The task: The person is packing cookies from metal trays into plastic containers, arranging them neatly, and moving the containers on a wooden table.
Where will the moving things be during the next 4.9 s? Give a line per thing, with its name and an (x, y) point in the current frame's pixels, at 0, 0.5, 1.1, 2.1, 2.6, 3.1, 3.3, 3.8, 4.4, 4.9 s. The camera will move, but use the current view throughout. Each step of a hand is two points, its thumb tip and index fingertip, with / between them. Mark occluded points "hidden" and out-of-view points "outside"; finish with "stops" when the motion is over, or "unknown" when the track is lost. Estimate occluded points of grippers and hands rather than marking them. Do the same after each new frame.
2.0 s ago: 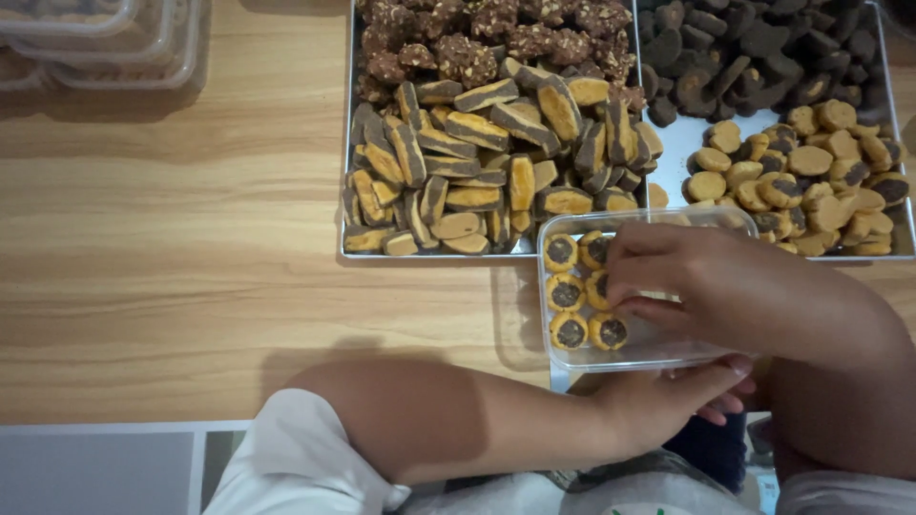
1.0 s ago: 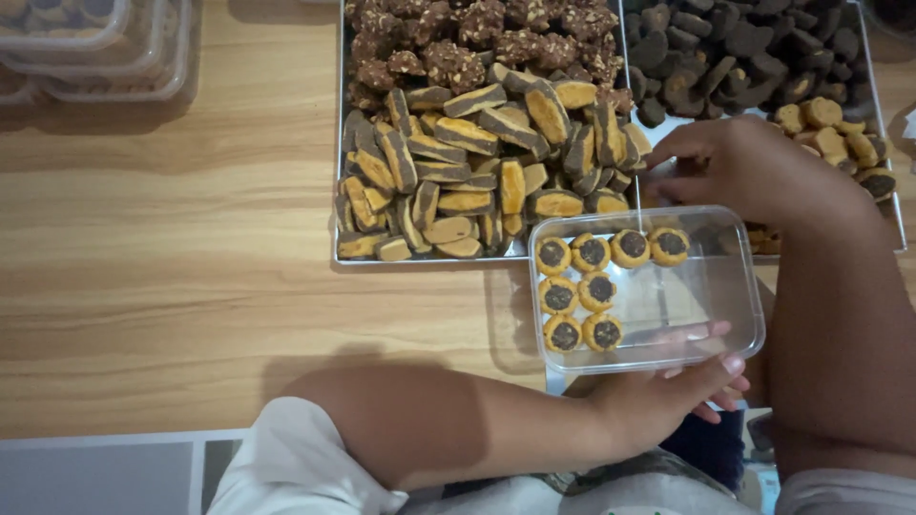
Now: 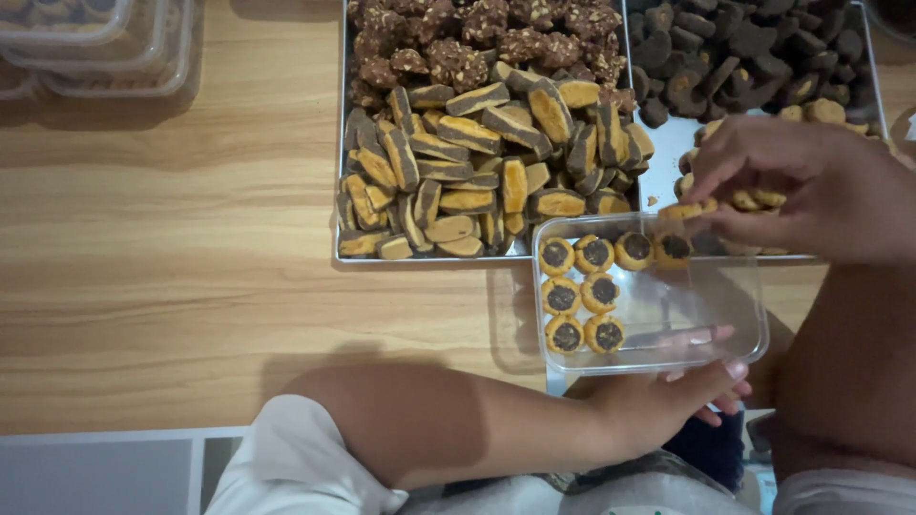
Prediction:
round chocolate-centered cookie: (687, 210) (639, 280) (637, 291) stops
round chocolate-centered cookie: (704, 160) (704, 160) (704, 160) (702, 161) (719, 134) (642, 329) stops
left hand: (735, 362)/(730, 327) (735, 358)/(745, 361) (734, 357)/(745, 359) (734, 354)/(727, 321) (734, 354)/(728, 323) (733, 357)/(744, 366) (734, 359)/(743, 364) (733, 359)/(742, 366) (731, 354)/(725, 324) (731, 353)/(736, 354)
right hand: (709, 223)/(685, 207) (669, 293)/(639, 293) (664, 310)/(643, 301) (690, 157)/(711, 157) (732, 140)/(729, 127) (667, 342)/(642, 327) (659, 341)/(643, 324) (658, 315)/(653, 312) (802, 67)/(815, 121) (700, 137)/(738, 134)

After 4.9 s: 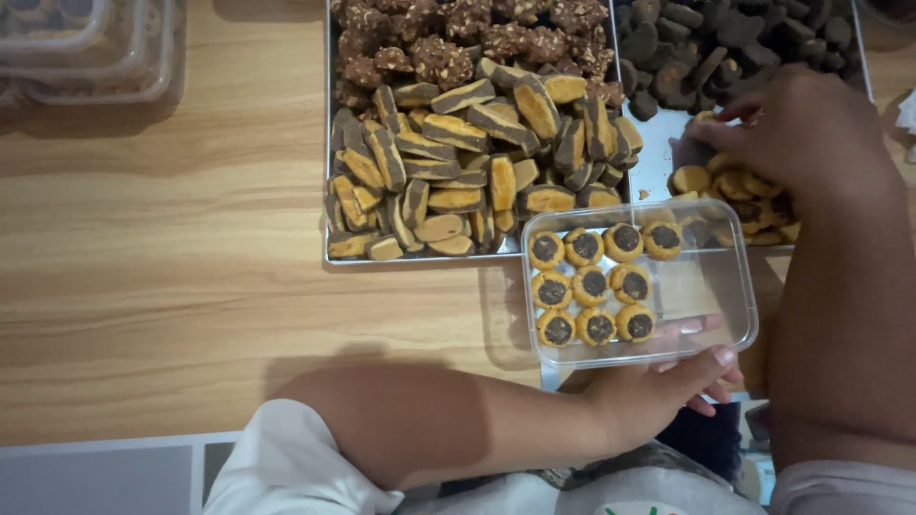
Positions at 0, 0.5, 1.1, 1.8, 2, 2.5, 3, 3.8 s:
round chocolate-centered cookie: hidden (722, 148) (672, 277) (671, 281) (669, 280) stops
round chocolate-centered cookie: (708, 128) (708, 128) (708, 128) (708, 128) (708, 128) (701, 132) (703, 266) (667, 317)
left hand: (726, 348)/(731, 349) (725, 346)/(719, 316) (727, 348)/(739, 344) (726, 349)/(727, 322) (724, 348)/(720, 317) (723, 346)/(719, 315) (723, 349)/(737, 345) (718, 346)/(733, 367)
right hand: (692, 131)/(730, 126) (727, 162)/(731, 136) (697, 279)/(665, 262) (740, 134)/(740, 129) (742, 119)/(751, 110) (690, 130)/(717, 129) (723, 273)/(694, 248) (692, 282)/(679, 273)

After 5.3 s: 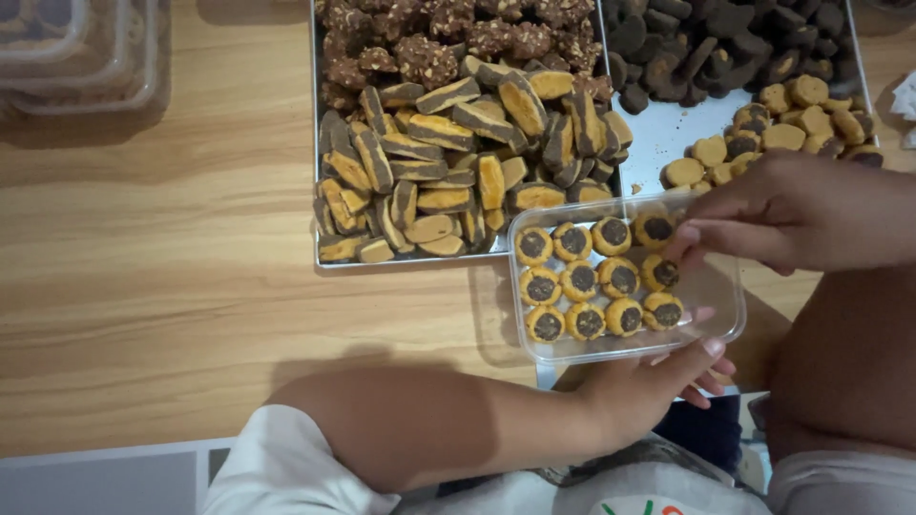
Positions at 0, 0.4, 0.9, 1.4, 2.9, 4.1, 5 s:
round chocolate-centered cookie: (708, 150) (708, 150) (708, 150) (707, 149) (688, 220) stops
round chocolate-centered cookie: hidden hidden hidden hidden hidden (754, 166) (703, 261)
left hand: (714, 340)/(712, 309) (714, 338)/(712, 307) (710, 338)/(724, 348) (711, 338)/(729, 363) (717, 338)/(718, 314) (714, 336)/(709, 300) (713, 333)/(712, 305)
right hand: (696, 245)/(669, 256) (697, 215)/(670, 234) (743, 96)/(751, 107) (712, 141)/(708, 141) (723, 264)/(697, 238) (750, 184)/(768, 154) (733, 312)/(717, 262)

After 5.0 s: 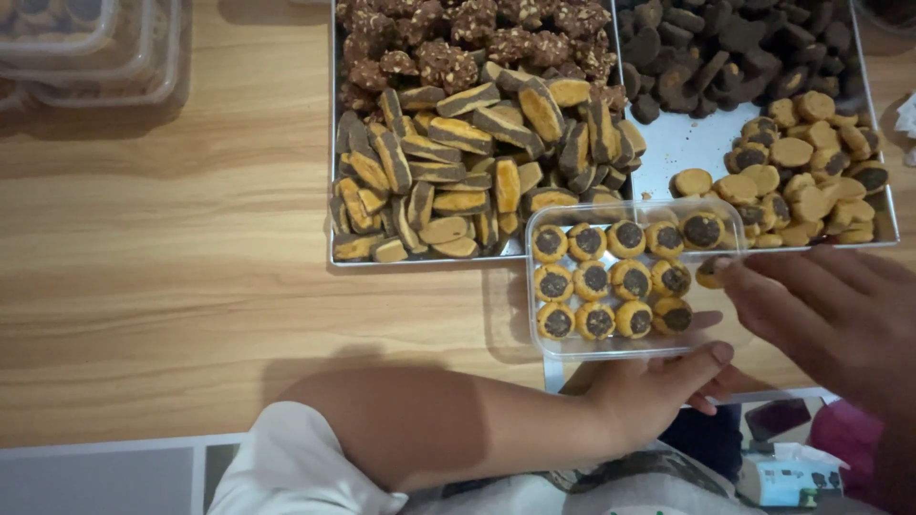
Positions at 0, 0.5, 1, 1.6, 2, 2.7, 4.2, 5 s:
round chocolate-centered cookie: hidden hidden hidden (768, 224) (766, 244) (706, 311) (715, 310) hidden
left hand: (723, 343)/(720, 316) (722, 346)/(717, 316) (722, 348)/(724, 328) (721, 348)/(714, 313) (720, 348)/(720, 334) (720, 350)/(729, 371) (722, 347)/(740, 370) (719, 355)/(732, 367)
right hand: (743, 323)/(729, 273) (750, 326)/(710, 279) (805, 186)/(796, 172) (757, 241)/(752, 203) (776, 276)/(774, 232) (735, 358)/(712, 334) (774, 151)/(769, 128) (568, 263)/(548, 228)

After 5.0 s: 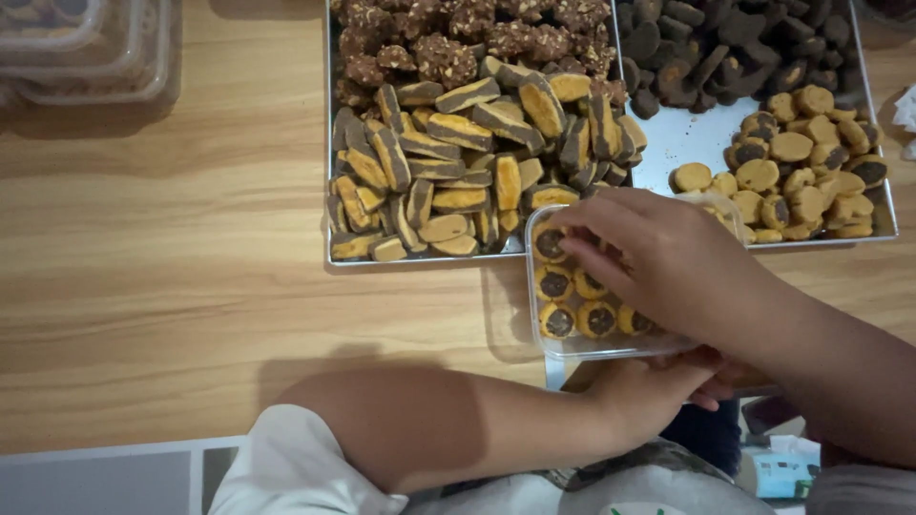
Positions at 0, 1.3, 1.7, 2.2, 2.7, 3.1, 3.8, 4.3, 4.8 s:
clear plastic container: (640, 276) (612, 274) (613, 275) (619, 275) (627, 273) (608, 276) (616, 282) stops
round chocolate-centered cookie: (554, 242) (533, 238) (533, 240) (532, 238) (545, 235) (531, 241) (540, 246) stops
crumpled white tissue: (912, 106) (912, 106) outside outside outside outside outside outside outside
left hand: (719, 345)/(732, 358) (700, 334)/(720, 365) (702, 336)/(721, 361) (701, 333)/(722, 374) (718, 333)/(735, 370) (696, 334)/(719, 367) (711, 338)/(731, 373) stops
right hand: (568, 253)/(548, 218) outside outside unknown

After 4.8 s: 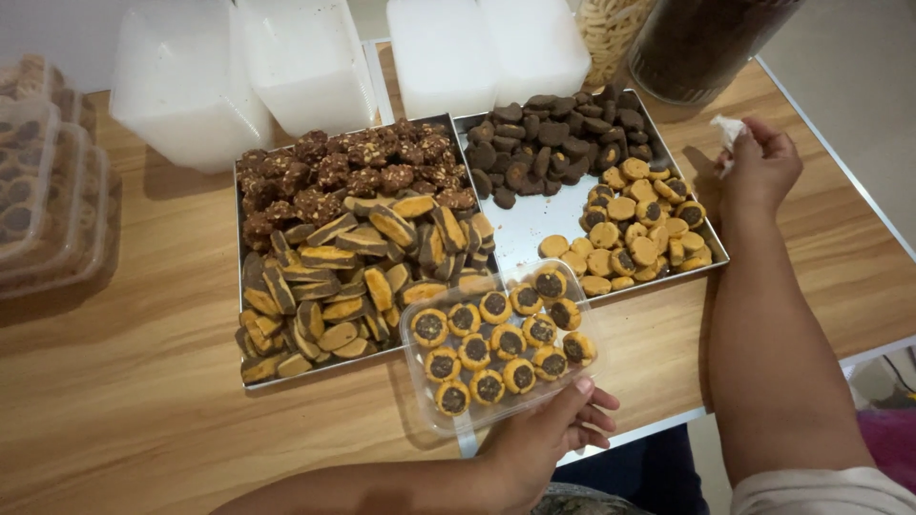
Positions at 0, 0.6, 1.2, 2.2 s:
crumpled white tissue: (730, 134) (744, 143) (743, 129) (751, 139)
right hand: (744, 132)/(745, 124) (750, 145)/(763, 133) (754, 135)/(770, 130) (770, 138)/(766, 138)

